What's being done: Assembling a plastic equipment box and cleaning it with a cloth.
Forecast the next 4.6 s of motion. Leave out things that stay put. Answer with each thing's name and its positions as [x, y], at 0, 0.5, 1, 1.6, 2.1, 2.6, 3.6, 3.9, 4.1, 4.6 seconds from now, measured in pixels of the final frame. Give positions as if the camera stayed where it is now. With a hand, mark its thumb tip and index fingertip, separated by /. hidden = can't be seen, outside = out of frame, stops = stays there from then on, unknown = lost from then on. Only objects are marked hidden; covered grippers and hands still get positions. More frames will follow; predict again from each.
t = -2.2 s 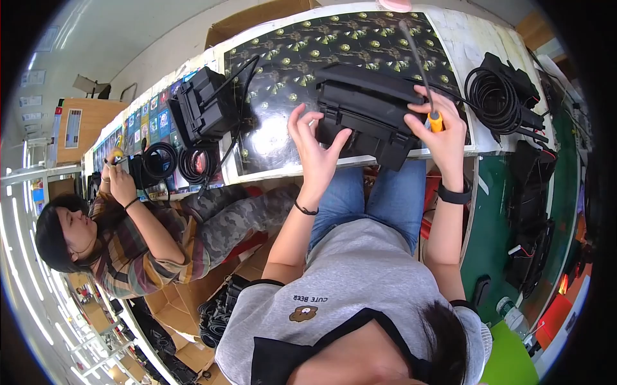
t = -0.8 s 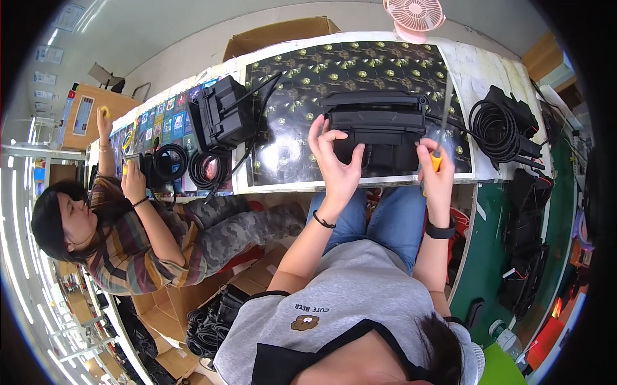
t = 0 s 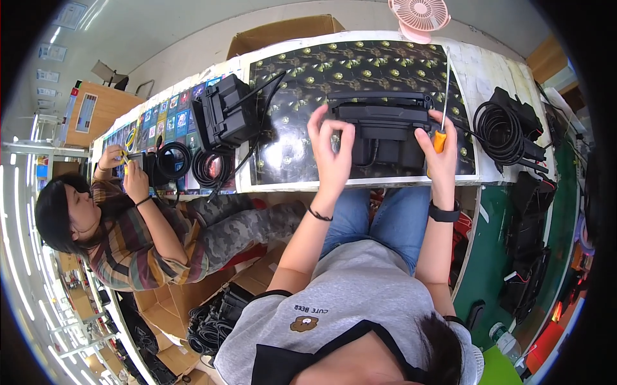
black plastic equipment box: [381, 130] [379, 122] [378, 119] [385, 118] [383, 118] [383, 116] [374, 105] stops
yellow-handled screwdriver: [443, 123] [435, 111] [432, 102] [436, 75] [414, 63] [412, 60] [440, 165] [415, 173] [406, 166] [399, 153]
left hand: [355, 131]/[345, 124] [352, 119]/[332, 93] [351, 125]/[327, 101] [373, 109]/[373, 83] [368, 102]/[370, 80] [384, 109]/[369, 76] [373, 106]/[355, 58] [374, 93]/[351, 61] [354, 89]/[335, 65] [358, 95]/[334, 69]
right hand: [417, 130]/[429, 116] [413, 118]/[422, 98] [410, 114]/[416, 92] [415, 78]/[428, 68] [411, 76]/[415, 63] [409, 72]/[414, 59] [435, 188]/[448, 159] [424, 203]/[428, 178] [415, 195]/[419, 173] [413, 197]/[407, 171]

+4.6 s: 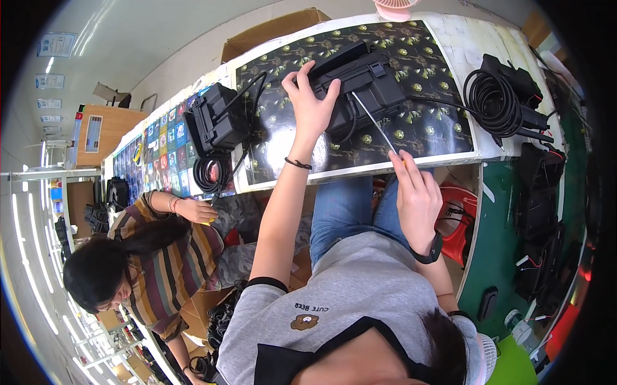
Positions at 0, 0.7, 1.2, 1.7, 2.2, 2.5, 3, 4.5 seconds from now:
black plastic equipment box: [357, 89] [354, 88] [354, 87] [353, 87] [352, 88] [352, 89] [350, 88] [354, 120]
yellow-handled screwdriver: [385, 138] [387, 149] [379, 146] [379, 147] [378, 149] [375, 149] [371, 149] [426, 72]
left hand: [337, 84]/[309, 62] [338, 90]/[307, 68] [337, 90]/[303, 68] [337, 90]/[305, 69] [336, 91]/[303, 70] [336, 91]/[302, 70] [335, 91]/[305, 71] [325, 117]/[308, 86]
right hand: [406, 181]/[395, 155] [399, 183]/[397, 155] [398, 184]/[390, 156] [397, 188]/[387, 157] [398, 190]/[386, 157] [394, 191]/[383, 160] [381, 185]/[378, 156] [394, 96]/[408, 93]

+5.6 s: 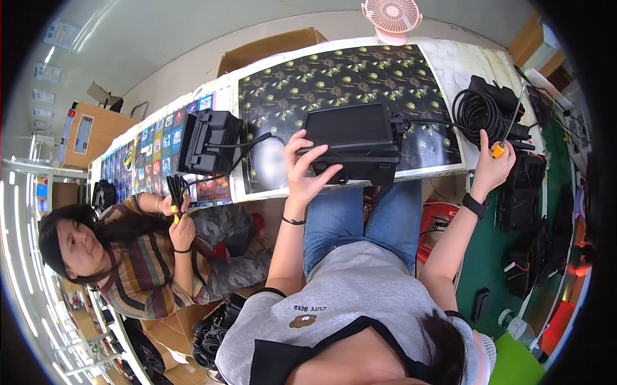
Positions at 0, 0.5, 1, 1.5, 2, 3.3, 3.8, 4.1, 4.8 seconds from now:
black plastic equipment box: [351, 142] [294, 144] [276, 132] [271, 113] [200, 130] stops
yellow-handled screwdriver: [507, 132] [485, 91] [394, 85] [398, 111] [540, 185] [582, 179] hidden [521, 124] [549, 176]
coiled black cable: [477, 116] [424, 94] [242, 93] stops
black plastic equipment box: hidden hidden hidden hidden [572, 206] [559, 191] [581, 152] [533, 124] [465, 128]
left hand: [339, 166]/[325, 149] [302, 168]/[281, 161] [258, 144]/[243, 139] [302, 128]/[306, 112] [225, 115]/[218, 111] [370, 163]/[376, 145] [405, 173]/[415, 152] [476, 155]/[479, 149] [462, 177]/[464, 168]
right hand: [481, 131]/[499, 143] [442, 94]/[460, 109] [371, 103]/[378, 107] [383, 129]/[388, 129] [526, 174]/[530, 168] [570, 186]/[570, 179] unknown

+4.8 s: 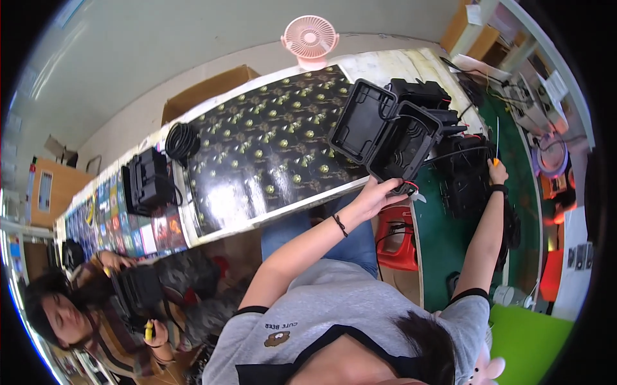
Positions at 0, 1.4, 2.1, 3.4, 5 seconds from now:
yellow-handled screwdriver: [496, 149] [317, 147] [337, 174] [329, 166] [330, 166]
black plastic equipment box: [388, 133] [257, 175] stops
left hand: [398, 178]/[399, 169] [247, 208]/[240, 190] [235, 219]/[240, 210] [262, 209]/[267, 201] [218, 242]/[214, 238]
right hand: [489, 158]/[496, 159] [310, 172]/[308, 160] [314, 198]/[317, 189] [311, 190]/[313, 181] [312, 187]/[315, 180]

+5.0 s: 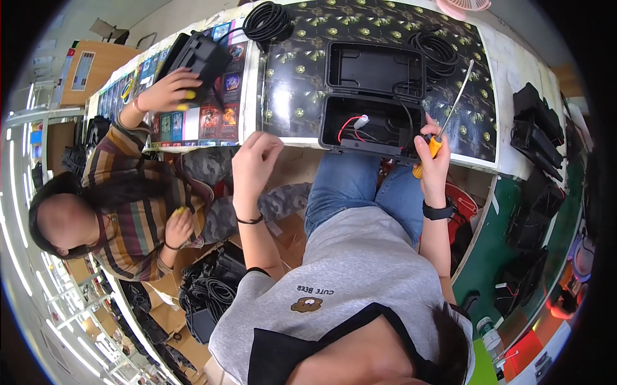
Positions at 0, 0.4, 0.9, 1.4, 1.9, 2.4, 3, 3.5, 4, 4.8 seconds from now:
yellow-handled screwdriver: [444, 126] [443, 124] [439, 112] [411, 36] [438, 55] [450, 85] [422, 84] [412, 95] [414, 90] [425, 87]
left hand: [279, 150]/[277, 144] [356, 160]/[357, 127] [371, 167]/[405, 139] [362, 152]/[404, 145] [368, 152]/[390, 123] [353, 154]/[348, 125] [352, 135]/[314, 112] [349, 122]/[328, 98] [320, 96]/[318, 90] [379, 87]/[369, 44]
right hand: [415, 136]/[421, 130] [413, 138]/[420, 132] [416, 131]/[420, 127] [402, 60]/[406, 47] [423, 77]/[430, 68] [423, 107]/[430, 93] [408, 125]/[418, 97] [395, 126]/[412, 98] [394, 124]/[410, 97] [397, 114]/[420, 103]

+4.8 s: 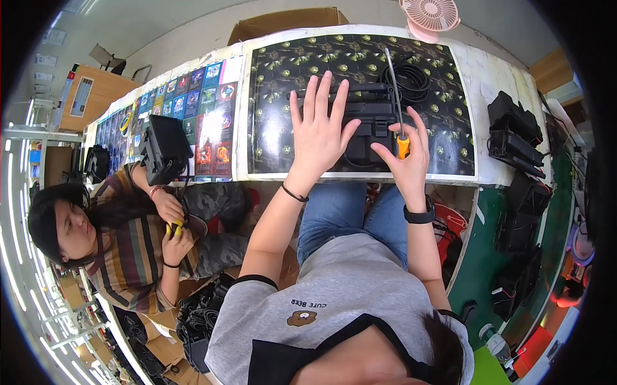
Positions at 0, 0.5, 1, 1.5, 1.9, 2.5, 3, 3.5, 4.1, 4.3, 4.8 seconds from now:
yellow-handled screwdriver: [399, 116] [391, 115] [434, 81] [376, 70] [392, 77] [387, 157] [362, 153] [353, 154] [351, 158] [355, 156] [345, 159]
black plastic equipment box: [357, 125] [356, 127] [356, 122] [348, 110] [348, 109] [321, 92] [324, 100] stops
left hand: [357, 120]/[345, 82] [357, 122]/[341, 85] [357, 117]/[345, 81] [349, 101]/[334, 70] [352, 113]/[332, 67] [319, 97]/[299, 57] [298, 86]/[286, 71] [296, 91]/[286, 74] [290, 92]/[287, 74] stops
right hand: [375, 144]/[395, 131] [377, 143]/[388, 112] [407, 90]/[405, 83] [371, 89]/[372, 77] [376, 96]/[386, 83] [395, 187]/[396, 157] [383, 184]/[372, 161] [373, 193]/[362, 164] [364, 190]/[360, 159] [373, 184]/[360, 157] [360, 193]/[350, 168]

